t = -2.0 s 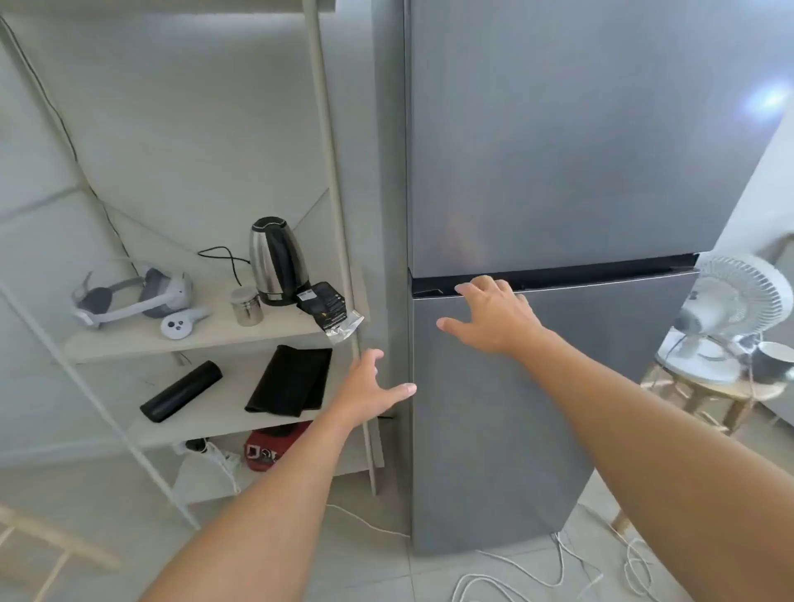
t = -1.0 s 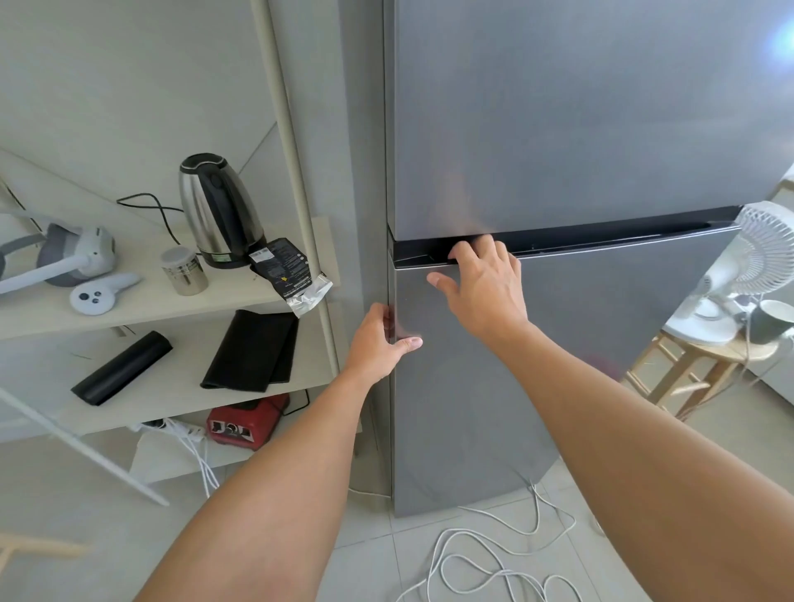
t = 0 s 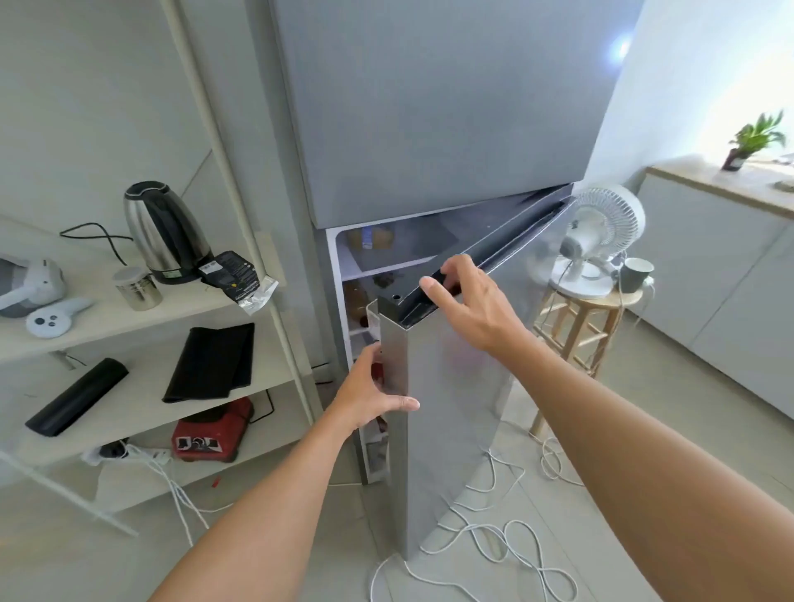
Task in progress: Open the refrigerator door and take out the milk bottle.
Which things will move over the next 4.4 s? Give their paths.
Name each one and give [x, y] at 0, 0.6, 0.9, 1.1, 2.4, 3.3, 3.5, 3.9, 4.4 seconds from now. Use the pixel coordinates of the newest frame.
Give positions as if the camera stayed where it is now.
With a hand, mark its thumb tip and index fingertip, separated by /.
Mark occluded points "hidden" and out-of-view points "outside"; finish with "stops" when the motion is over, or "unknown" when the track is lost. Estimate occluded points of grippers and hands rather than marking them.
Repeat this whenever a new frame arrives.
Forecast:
grey lower refrigerator door: [465, 372] [532, 405] [570, 417] [590, 413] [638, 390] stops
plastic milk bottle: hidden hidden hidden hidden [557, 464] [552, 472] [551, 470] [542, 455] [484, 461]
white bottle cap: hidden hidden hidden hidden hidden hidden hidden [546, 435] [491, 427]
left hand: [422, 405]/[392, 349] [497, 420]/[468, 388] [563, 437]/[554, 373] [605, 440]/[608, 389] [516, 452]/[518, 397] [530, 468]/[540, 450] [534, 467]/[542, 448] [527, 461]/[537, 424] [483, 476]/[484, 424]
right hand: [426, 278]/[445, 281] [587, 320]/[594, 293] [694, 342]/[696, 348] [768, 351]/[743, 340] [549, 479]/[566, 475] [548, 475]/[560, 475] [555, 467]/[570, 475] [545, 454]/[556, 458] [495, 453]/[502, 457]

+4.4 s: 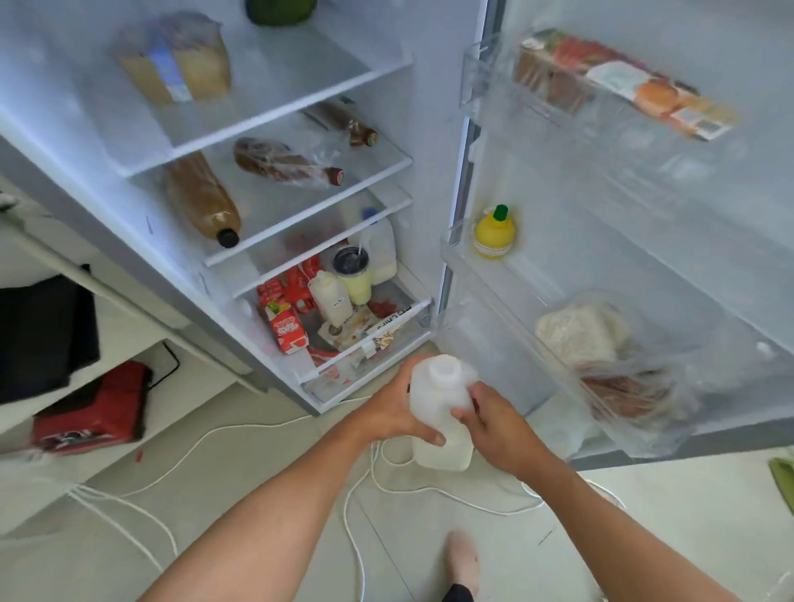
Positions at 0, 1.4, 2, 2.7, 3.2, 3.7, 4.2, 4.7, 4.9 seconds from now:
grey lower refrigerator door: [633, 211] outside [754, 289] [596, 483] hidden hidden hidden hidden hidden
plastic milk bottle: [442, 416] outside hidden hidden hidden hidden hidden hidden hidden

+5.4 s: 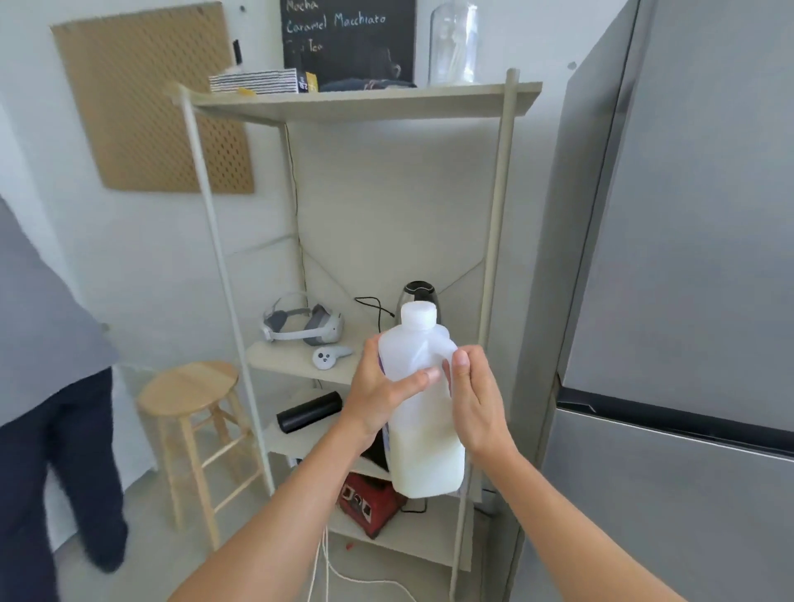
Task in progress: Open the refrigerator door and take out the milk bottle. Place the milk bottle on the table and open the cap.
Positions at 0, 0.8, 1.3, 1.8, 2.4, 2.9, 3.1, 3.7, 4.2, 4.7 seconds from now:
plastic milk bottle: [422, 403] outside hidden hidden hidden hidden hidden hidden hidden hidden
white bottle cap: [418, 312] outside hidden hidden hidden hidden hidden hidden hidden hidden
left hand: [437, 375]/[406, 341] [47, 553]/outside unknown
right hand: [459, 350]/[448, 375] [69, 524]/[104, 533] unknown

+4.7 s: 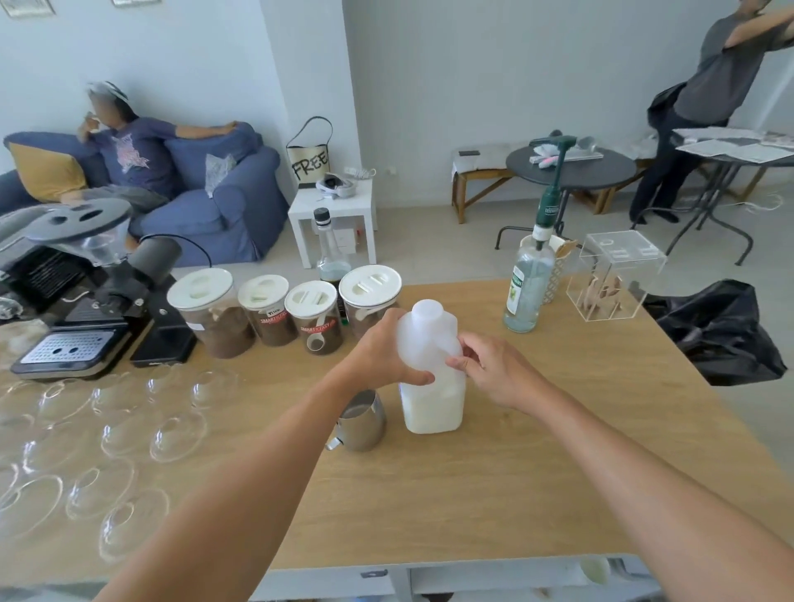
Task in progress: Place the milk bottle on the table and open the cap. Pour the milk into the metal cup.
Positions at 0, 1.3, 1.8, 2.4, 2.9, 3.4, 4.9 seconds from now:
white bottle cap: [427, 310] [423, 299] [425, 299] [491, 351] [490, 490] stops
left hand: [431, 376]/[407, 319] [432, 376]/[416, 302] [432, 374]/[417, 311] [433, 374]/[417, 314] [433, 373]/[416, 313] [435, 375]/[419, 314] [338, 410]/[334, 434]
right hand: [452, 359]/[469, 364] [443, 318]/[394, 315] [416, 315]/[413, 302] [480, 362]/[505, 353] [483, 509]/[490, 477] [494, 511]/[493, 464] [444, 322]/[456, 358]

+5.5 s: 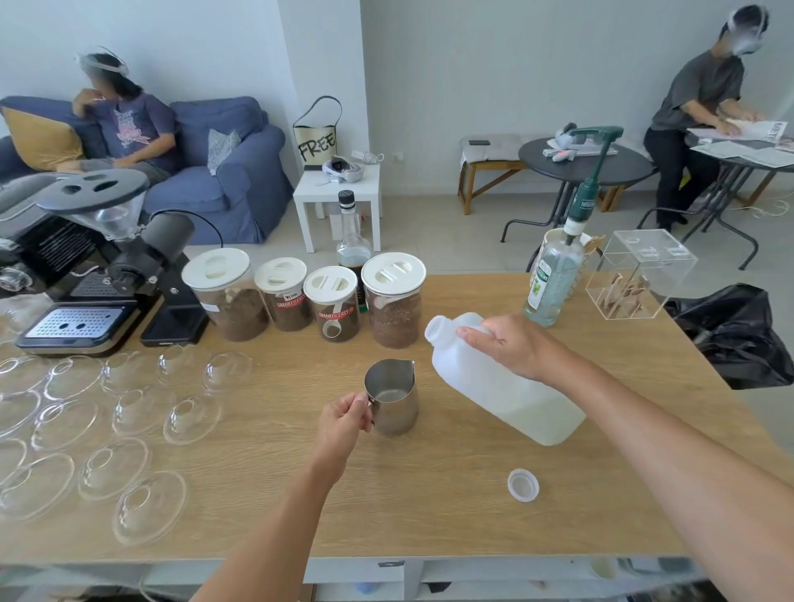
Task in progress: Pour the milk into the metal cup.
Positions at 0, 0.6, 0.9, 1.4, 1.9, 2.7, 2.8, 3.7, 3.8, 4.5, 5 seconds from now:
plastic milk bottle: [502, 381] [494, 398] [500, 395] stops
right hand: [460, 328]/[504, 343] [438, 358]/[482, 367] [431, 359]/[474, 367] [425, 360]/[464, 366] stops

